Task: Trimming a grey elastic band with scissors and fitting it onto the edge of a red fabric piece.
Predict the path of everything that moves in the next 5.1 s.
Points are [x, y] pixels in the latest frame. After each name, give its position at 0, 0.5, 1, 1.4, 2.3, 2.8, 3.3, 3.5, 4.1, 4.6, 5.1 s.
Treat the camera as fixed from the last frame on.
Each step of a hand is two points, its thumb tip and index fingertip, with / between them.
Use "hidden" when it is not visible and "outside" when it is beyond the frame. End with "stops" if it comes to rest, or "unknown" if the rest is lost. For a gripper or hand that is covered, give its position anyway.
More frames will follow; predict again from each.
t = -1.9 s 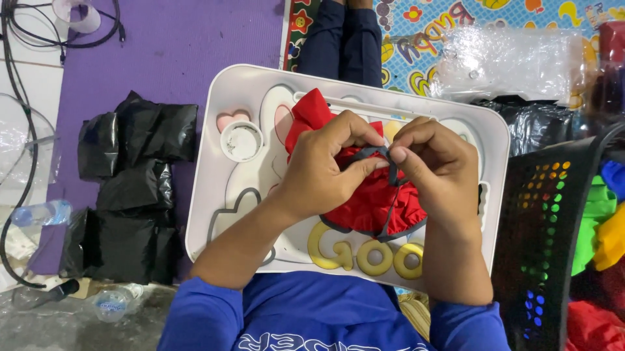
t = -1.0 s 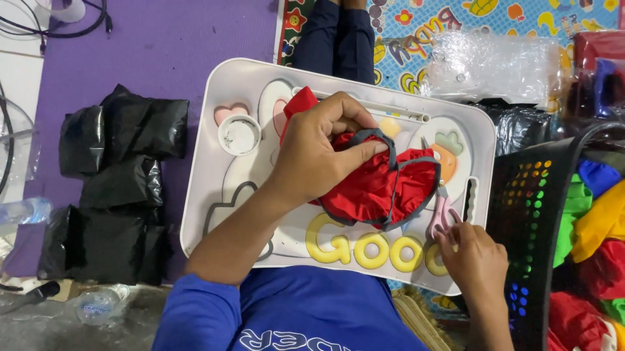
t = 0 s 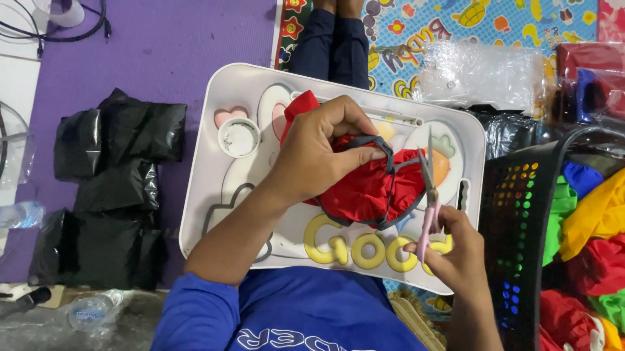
pink-handled scissors: [432, 198] [411, 190] [410, 186] [409, 183] [411, 187] [414, 193] [412, 188] [412, 186] [412, 188] [411, 187] [440, 189]
left hand: [375, 158]/[368, 137] [373, 162]/[371, 138] [375, 160]/[370, 138] [375, 162]/[372, 139] [378, 167]/[371, 140] [374, 171]/[374, 143] [379, 170]/[376, 141] [375, 170]/[375, 141] [383, 174]/[379, 145] [375, 172]/[379, 142] [378, 154]/[370, 133]
right hand: [404, 251]/[431, 216] [391, 230]/[420, 207] [404, 225]/[423, 203] [387, 227]/[418, 204] [392, 240]/[416, 207] [397, 247]/[425, 208] [391, 233]/[427, 203] [397, 234]/[424, 202] [386, 241]/[424, 204] [393, 233]/[421, 208] [406, 237]/[432, 208]

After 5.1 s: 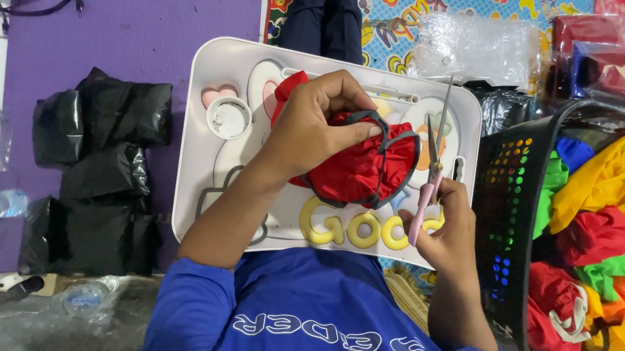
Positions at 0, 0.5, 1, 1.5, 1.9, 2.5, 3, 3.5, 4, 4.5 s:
pink-handled scissors: [435, 171] [404, 169] [404, 168] [407, 170] [429, 169] [412, 172] [415, 173] [418, 177] [408, 173] [442, 165]
left hand: [374, 134]/[366, 113] [367, 136]/[368, 110] [370, 139]/[367, 118] [372, 140]/[371, 117] [374, 143]/[374, 122] [377, 153]/[377, 129] stops
right hand: [400, 220]/[426, 190] [377, 222]/[408, 195] [377, 221]/[405, 192] [387, 213]/[413, 200] [400, 227]/[426, 192] [406, 217]/[421, 190] [418, 213]/[425, 192] [393, 225]/[423, 195] [395, 211]/[415, 197] [403, 212]/[437, 188]

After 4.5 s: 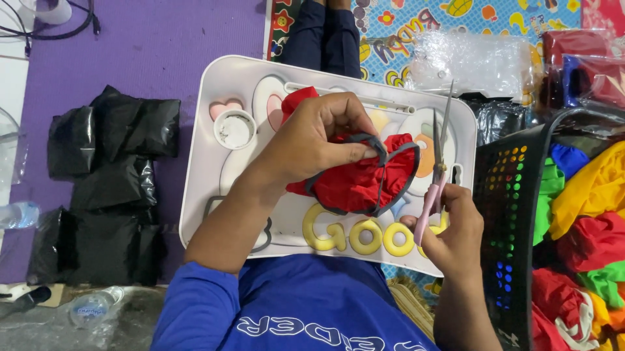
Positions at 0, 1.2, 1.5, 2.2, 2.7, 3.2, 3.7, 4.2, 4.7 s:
red fabric piece with grey elastic trim: [353, 169] [352, 169] [354, 166] [358, 162] [359, 159] [356, 146] [364, 142] [372, 137] [372, 152]
pink-handled scissors: [438, 172] [430, 182] [465, 170] [436, 186] hidden hidden hidden hidden hidden
left hand: [372, 157]/[374, 135] [374, 152]/[373, 129] [367, 143]/[371, 124] [365, 133]/[369, 118] [364, 118]/[365, 130] [369, 118]/[362, 137] [358, 115]/[358, 138] [345, 113]/[352, 105] [339, 111]/[341, 128]
right hand: [402, 217]/[435, 193] [414, 208]/[429, 207] [450, 206]/[474, 198] [439, 222]/[445, 212] [367, 125]/[379, 120] [381, 125]/[388, 146] [397, 130]/[407, 151] [418, 128]/[449, 132] [432, 126]/[424, 106]

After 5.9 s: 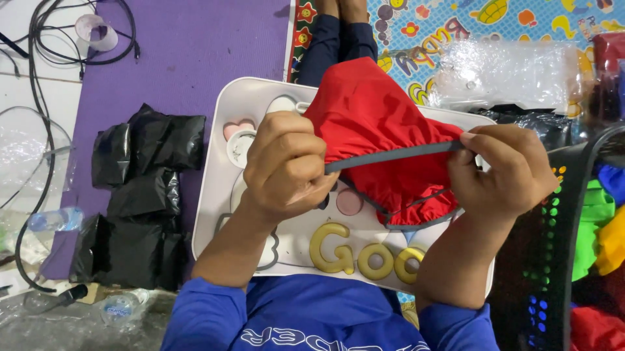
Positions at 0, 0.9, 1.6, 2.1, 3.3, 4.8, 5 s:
red fabric piece with grey elastic trim: [386, 146] [374, 185] [383, 176] [384, 175] [379, 180] stops
left hand: [339, 147]/[319, 169] [345, 157]/[360, 159] [351, 129]/[344, 147] [339, 143]/[327, 152] [348, 152]/[350, 147] [339, 143]/[341, 126] [321, 126]/[323, 136]
right hand: [465, 136]/[473, 138] [429, 157]/[424, 144] [424, 130]/[419, 144] [434, 134]/[441, 147] [418, 156]/[420, 153] [440, 152]/[452, 143] [451, 136]/[453, 132]

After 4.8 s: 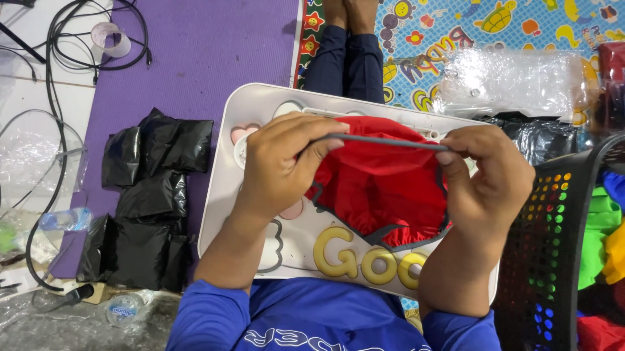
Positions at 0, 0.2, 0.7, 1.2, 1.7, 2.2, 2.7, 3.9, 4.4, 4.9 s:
red fabric piece with grey elastic trim: [381, 180] [379, 185] [374, 188] [371, 184] [370, 186] [369, 175] [374, 176] [383, 173] stops
left hand: [341, 145]/[342, 128] [323, 129]/[326, 139] [357, 137]/[364, 143] [347, 134]/[355, 131] [351, 136]/[358, 129] [329, 112]/[318, 138] [339, 136]/[339, 123] [332, 141]/[333, 144] [334, 142]/[336, 134] [318, 130]/[322, 141]
right hand: [439, 155]/[450, 146] [450, 140]/[451, 136] [408, 135]/[407, 113] [408, 125]/[407, 132] [403, 131]/[405, 132] [418, 123]/[418, 140] [415, 146]/[417, 137] [431, 147]/[438, 147] [444, 153]/[447, 149] [452, 147]/[450, 145]

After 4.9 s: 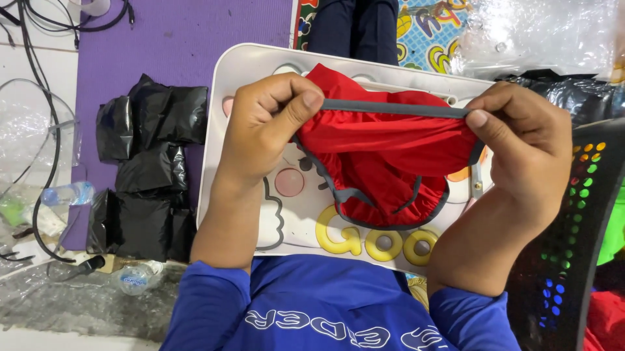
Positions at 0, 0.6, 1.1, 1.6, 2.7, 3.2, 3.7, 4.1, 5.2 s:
red fabric piece with grey elastic trim: [389, 146] [382, 152] [376, 135] [374, 136] [379, 137] [381, 145] [386, 149] [392, 159] [395, 159]
left hand: [316, 98]/[321, 111] [363, 139]/[375, 121] [329, 111]/[319, 116] [335, 116]/[341, 95] [382, 155]/[396, 125] [396, 144]/[387, 125] [394, 147]/[393, 131] [398, 164]/[387, 135] [403, 168]/[421, 138]
right hand: [474, 115]/[472, 112] [399, 134]/[410, 129] [447, 111]/[454, 95] [447, 122]/[447, 112] [422, 131]/[429, 132] [434, 128]/[442, 125] [450, 128]/[458, 119] [452, 118]/[465, 115] [513, 175]/[524, 169]

